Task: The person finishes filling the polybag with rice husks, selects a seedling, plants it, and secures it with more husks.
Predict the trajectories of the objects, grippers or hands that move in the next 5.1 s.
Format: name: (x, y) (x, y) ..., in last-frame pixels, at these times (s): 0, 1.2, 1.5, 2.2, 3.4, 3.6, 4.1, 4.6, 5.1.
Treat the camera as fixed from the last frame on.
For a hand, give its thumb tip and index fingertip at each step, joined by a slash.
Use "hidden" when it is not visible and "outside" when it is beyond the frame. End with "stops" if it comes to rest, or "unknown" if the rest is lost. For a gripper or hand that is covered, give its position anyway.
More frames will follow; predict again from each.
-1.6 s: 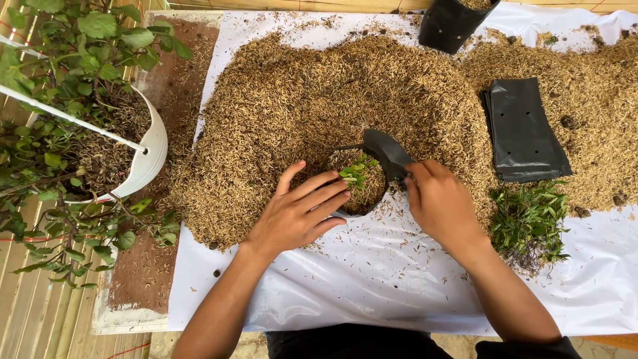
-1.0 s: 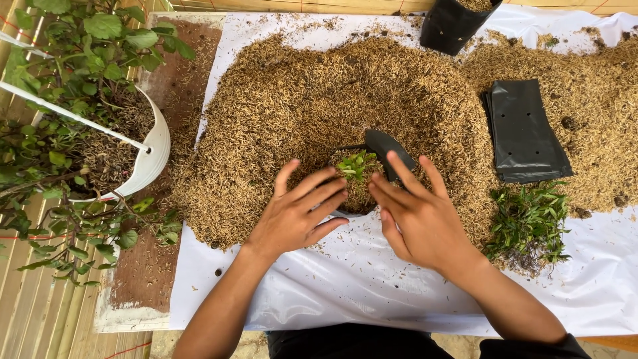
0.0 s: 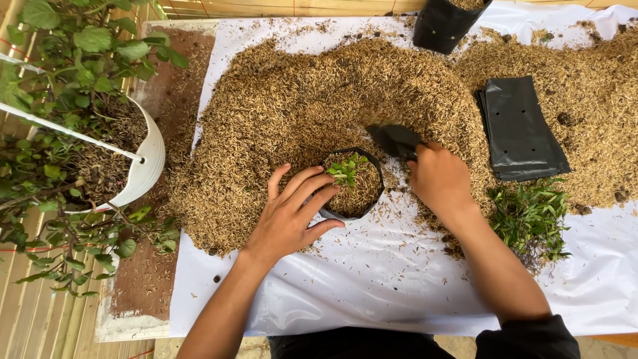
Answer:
black garden trowel: (405, 145) (411, 149) (394, 155) (407, 161) stops
filled black polybag with seedling: (351, 185) (351, 185) (351, 185) (351, 185) (352, 184) (356, 186) (397, 115) outside (390, 30)
left hand: (344, 223)/(339, 191) (346, 231)/(337, 180) (350, 234)/(345, 195) (353, 238)/(346, 207) (337, 227)/(317, 162) (339, 222)/(320, 169) (372, 165)/(348, 97) (382, 45)/outside (374, 68)/(365, 34)
right hand: (413, 169)/(419, 161) (422, 172)/(429, 159) (409, 178)/(412, 165) (376, 223)/(359, 202) (357, 229)/(375, 153) (357, 229)/(374, 155) (389, 175)/(414, 85) (401, 50)/outside (392, 69)/outside

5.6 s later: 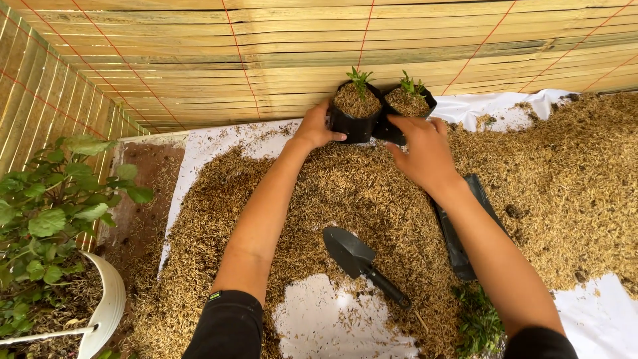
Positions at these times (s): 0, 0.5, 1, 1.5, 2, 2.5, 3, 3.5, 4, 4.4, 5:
black garden trowel: (360, 262) (360, 262) (360, 262) (360, 262) (360, 262) (358, 229) (363, 252) (289, 234) (311, 239) (309, 259) (297, 236)
filled black polybag with seedling: (356, 111) (357, 110) (363, 114) (363, 113) (347, 85) stops
empty black polybag: hidden (481, 227) (477, 223) (477, 220) (450, 195) stops
left hand: (349, 140)/(336, 111) (354, 138)/(335, 97) (358, 142)/(342, 94) (355, 144)/(343, 92) (327, 130)/(320, 95) (317, 137)/(320, 114) (260, 295)/(265, 285) (236, 345)/(236, 331) (250, 341)/(251, 333) outside (352, 350)/(345, 355)
right hand: (388, 149)/(387, 120) (466, 252)/(472, 233) (458, 247)/(464, 229) (456, 253)/(462, 236) (413, 247)/(414, 231) (387, 261)/(393, 240) (395, 267)/(399, 268) (318, 242)/(324, 243) (338, 241)/(345, 229) (353, 270)/(351, 272) (341, 243)/(341, 239)

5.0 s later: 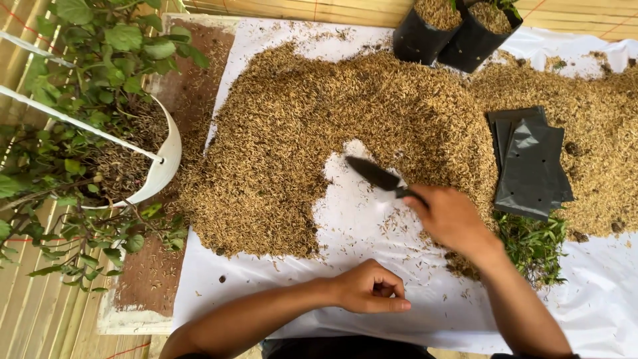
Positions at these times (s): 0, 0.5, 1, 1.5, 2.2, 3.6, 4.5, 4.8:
black garden trowel: (387, 182) (337, 11) (264, 62) (312, 33) (311, 59) (394, 193) (501, 60) (467, 65)
left hand: (407, 307)/(396, 310) (406, 292)/(399, 297) unknown
right hand: (406, 200)/(402, 197) (375, 25)/(363, 8) (291, 58)/(272, 63) (348, 34)/(325, 24) (344, 60)/(324, 62) (424, 201)/(434, 219) (529, 91)/(522, 71) (486, 92)/(481, 78)

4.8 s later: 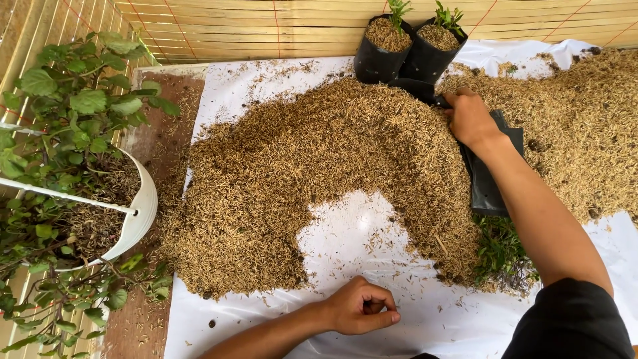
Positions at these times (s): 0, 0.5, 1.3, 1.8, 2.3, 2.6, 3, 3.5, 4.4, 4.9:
black garden trowel: (424, 94) (423, 113) (375, 80) (382, 88) (348, 95) (336, 86) (297, 74) (285, 94) (310, 89) (390, 194)
left hand: (398, 318)/(389, 324) (399, 317)/(390, 322) (400, 320)/(389, 324) (400, 322)/(390, 325) (398, 320)/(388, 323) (396, 318)/(386, 321) (395, 319)/(390, 321) (392, 312)/(385, 315) stops
right hand: (448, 114)/(441, 101) (458, 135)/(436, 108) (418, 98)/(394, 73) (429, 111)/(403, 81) (376, 107)/(363, 103) (374, 88)/(358, 83) (331, 75)/(316, 79) (307, 92)/(288, 92) (339, 94)/(322, 89) (419, 209)/(411, 190)

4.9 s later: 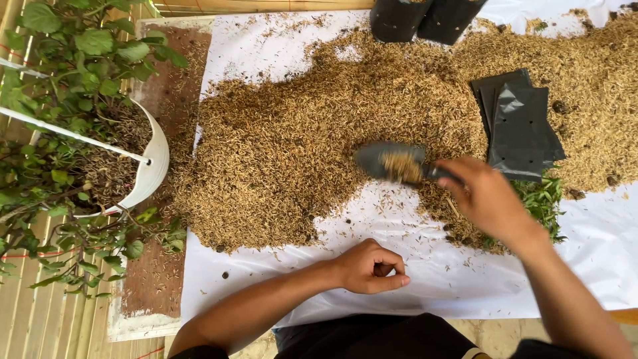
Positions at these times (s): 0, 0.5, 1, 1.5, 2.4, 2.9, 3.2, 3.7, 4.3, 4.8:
black garden trowel: (409, 166) (372, 156) (377, 225) (417, 169) (392, 221) (399, 205) (422, 164) (435, 194) (410, 206) (435, 204)
left hand: (407, 281)/(396, 285) (404, 284)/(396, 287) (400, 302)/(380, 300) (401, 308)/(383, 309) (406, 302)/(392, 305) (404, 303)/(392, 305) (404, 302)/(392, 304) (404, 301)/(391, 304) stops
right hand: (439, 182)/(432, 162) (394, 150)/(388, 139) (416, 221)/(399, 214) (449, 188)/(439, 180) (416, 230)/(405, 226) (426, 215)/(425, 218) (446, 197)/(442, 184) (456, 216)/(455, 197) (416, 225)/(413, 212) (420, 175)/(427, 165)

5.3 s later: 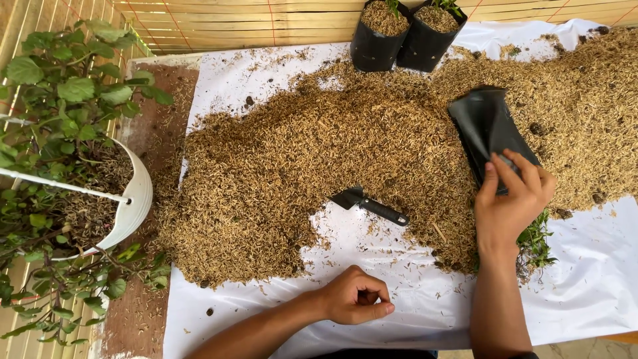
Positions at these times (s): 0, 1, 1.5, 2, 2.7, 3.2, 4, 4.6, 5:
empty black polybag: (506, 140) (367, 208) (336, 190) (337, 189) (339, 195) (362, 224) (333, 213) (322, 186) (326, 204)
left hand: (392, 307)/(382, 312) (343, 227)/(322, 193) (288, 207)/(288, 206) (312, 219)/(310, 226) (321, 226)/(318, 243) (361, 288)/(344, 279) (282, 192)/(297, 188) (266, 191)/(280, 182) (268, 188)/(280, 181)
right hand: (489, 163)/(493, 154) (395, 182)/(383, 181) (398, 190)/(396, 182) (346, 231)/(335, 214) (339, 252)/(334, 218) (354, 246)/(348, 245) (366, 255)/(347, 271) (375, 218)/(371, 203) (366, 235)/(360, 246)

